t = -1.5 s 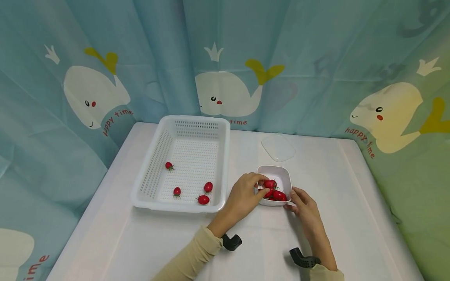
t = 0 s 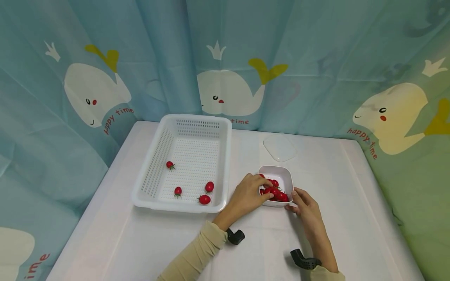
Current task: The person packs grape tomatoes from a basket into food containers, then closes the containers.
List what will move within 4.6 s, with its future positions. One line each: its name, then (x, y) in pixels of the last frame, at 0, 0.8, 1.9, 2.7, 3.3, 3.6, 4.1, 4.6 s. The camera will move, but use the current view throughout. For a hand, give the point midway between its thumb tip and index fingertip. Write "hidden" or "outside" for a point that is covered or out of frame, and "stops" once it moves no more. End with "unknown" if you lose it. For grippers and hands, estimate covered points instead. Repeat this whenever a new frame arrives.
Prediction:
left hand: (273, 191) (276, 194) (251, 204) (221, 194) (211, 186) (209, 186) stops

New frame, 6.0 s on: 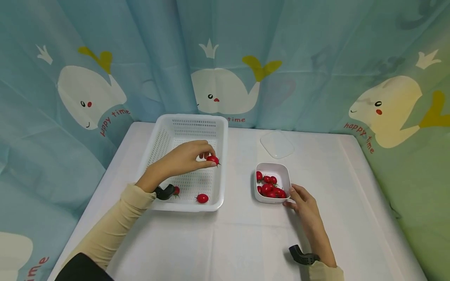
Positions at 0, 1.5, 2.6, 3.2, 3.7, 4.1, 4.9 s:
red grape tomato: (213, 160) (253, 167) (264, 176) (265, 180) (262, 182) stops
left hand: (215, 165) (254, 171) (265, 179) (265, 182) (263, 181) (266, 178) (255, 165)

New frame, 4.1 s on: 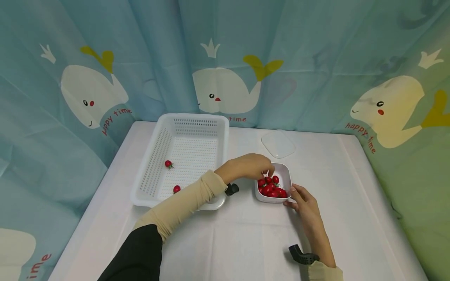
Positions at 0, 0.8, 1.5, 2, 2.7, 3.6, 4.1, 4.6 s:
red grape tomato: (176, 189) (176, 189) (176, 189) (176, 189) (176, 189) (177, 189) (178, 190) (187, 174)
left hand: (267, 178) (255, 165) (234, 165) (216, 170) (193, 185) (178, 193) (178, 193) (188, 178)

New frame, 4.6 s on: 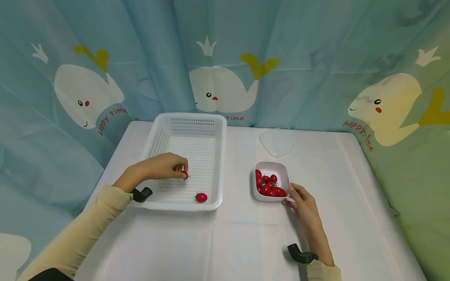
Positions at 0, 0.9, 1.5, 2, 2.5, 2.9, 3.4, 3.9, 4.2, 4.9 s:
red grape tomato: (184, 174) (215, 171) (244, 176) (267, 182) (267, 182) (267, 182) (268, 182) (268, 184) (266, 188) (266, 188)
left hand: (185, 178) (216, 174) (245, 177) (268, 184) (268, 183) (269, 183) (269, 183) (270, 185) (271, 187) (256, 188)

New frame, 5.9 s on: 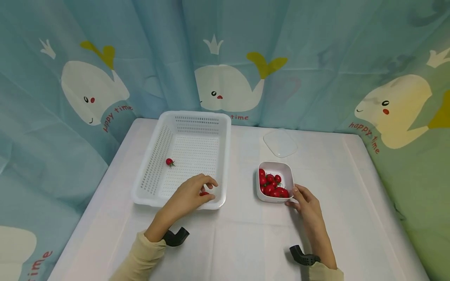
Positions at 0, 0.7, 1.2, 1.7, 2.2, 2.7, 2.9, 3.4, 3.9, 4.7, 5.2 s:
red grape tomato: (204, 194) (205, 196) (206, 198) (205, 197) (209, 193) (213, 185) (216, 183) (232, 183) (250, 183) (271, 181) (275, 179)
left hand: (215, 192) (206, 198) (205, 199) (204, 201) (208, 196) (213, 190) (216, 187) (233, 187) (253, 186) (272, 182) (276, 180)

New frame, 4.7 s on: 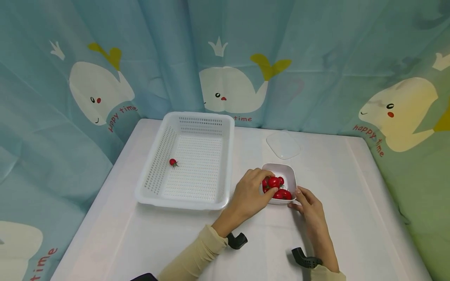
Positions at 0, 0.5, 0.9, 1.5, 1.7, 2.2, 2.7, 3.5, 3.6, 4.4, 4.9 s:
red grape tomato: (274, 182) (278, 180) (280, 178) (280, 180) (280, 180) (282, 182) (285, 185) stops
left hand: (275, 183) (279, 181) (281, 179) (282, 179) (282, 179) (281, 180) (280, 185) (262, 188) (257, 189) (213, 174) (183, 160)

